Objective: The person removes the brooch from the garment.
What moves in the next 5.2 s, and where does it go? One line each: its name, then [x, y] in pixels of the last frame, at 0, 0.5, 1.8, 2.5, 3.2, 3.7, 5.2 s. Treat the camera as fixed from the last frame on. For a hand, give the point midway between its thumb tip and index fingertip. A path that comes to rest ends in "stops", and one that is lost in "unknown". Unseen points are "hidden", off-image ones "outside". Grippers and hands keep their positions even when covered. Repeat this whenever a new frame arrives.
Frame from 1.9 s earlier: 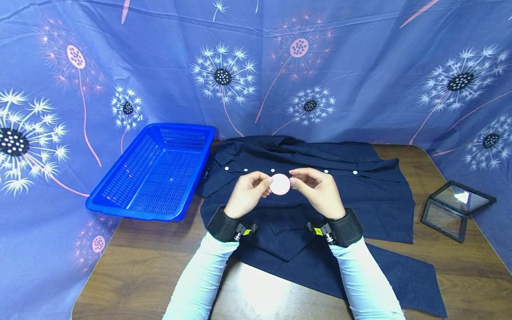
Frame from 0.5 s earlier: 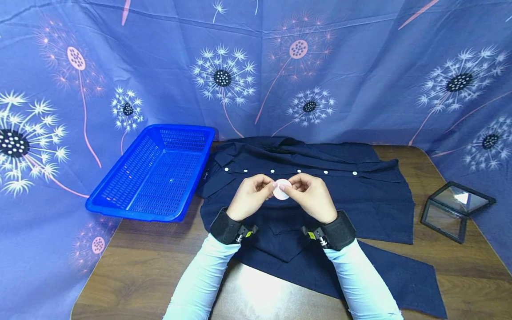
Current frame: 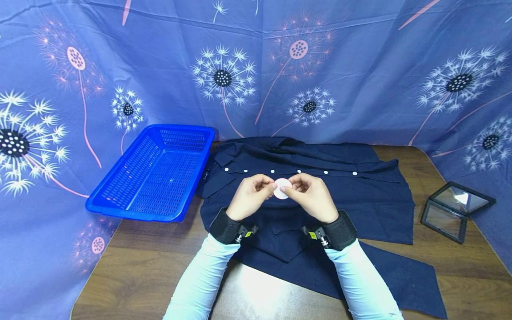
round red brooch with pink back: [282, 188] [282, 188] [282, 189] [283, 189] [282, 189] [281, 188] [272, 184]
left hand: [280, 187] [280, 186] [280, 188] [281, 188] [280, 188] [279, 186] [269, 180]

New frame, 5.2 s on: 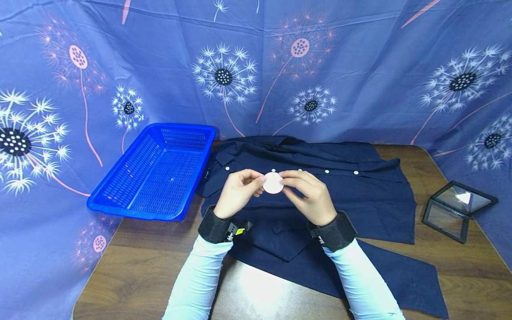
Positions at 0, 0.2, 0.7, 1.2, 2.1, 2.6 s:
round red brooch with pink back: [273, 183] [273, 183] [275, 182] [280, 182] [338, 171] [380, 178]
left hand: [270, 180] [270, 180] [272, 180] [276, 178] [261, 183] [248, 194]
right hand: [287, 187] [287, 188] [288, 187] [294, 185] [354, 174] [396, 181]

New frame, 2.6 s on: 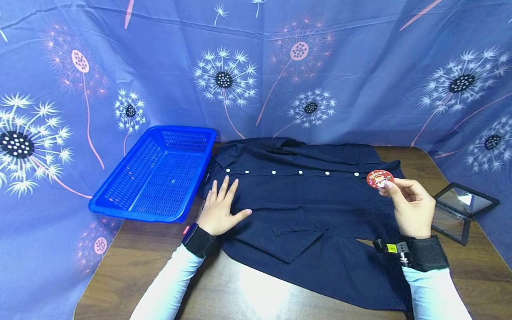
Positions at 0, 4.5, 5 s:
round red brooch with pink back: [380, 180] hidden [451, 225]

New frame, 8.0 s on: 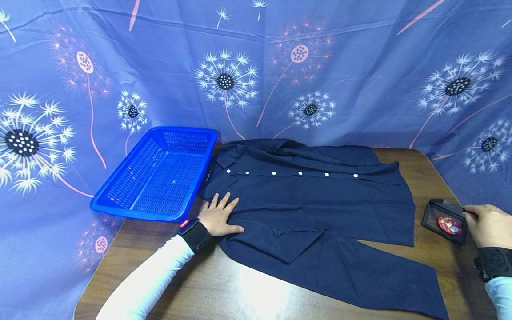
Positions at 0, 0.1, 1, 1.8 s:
right hand: [480, 214] [480, 216] [463, 229] [456, 232]

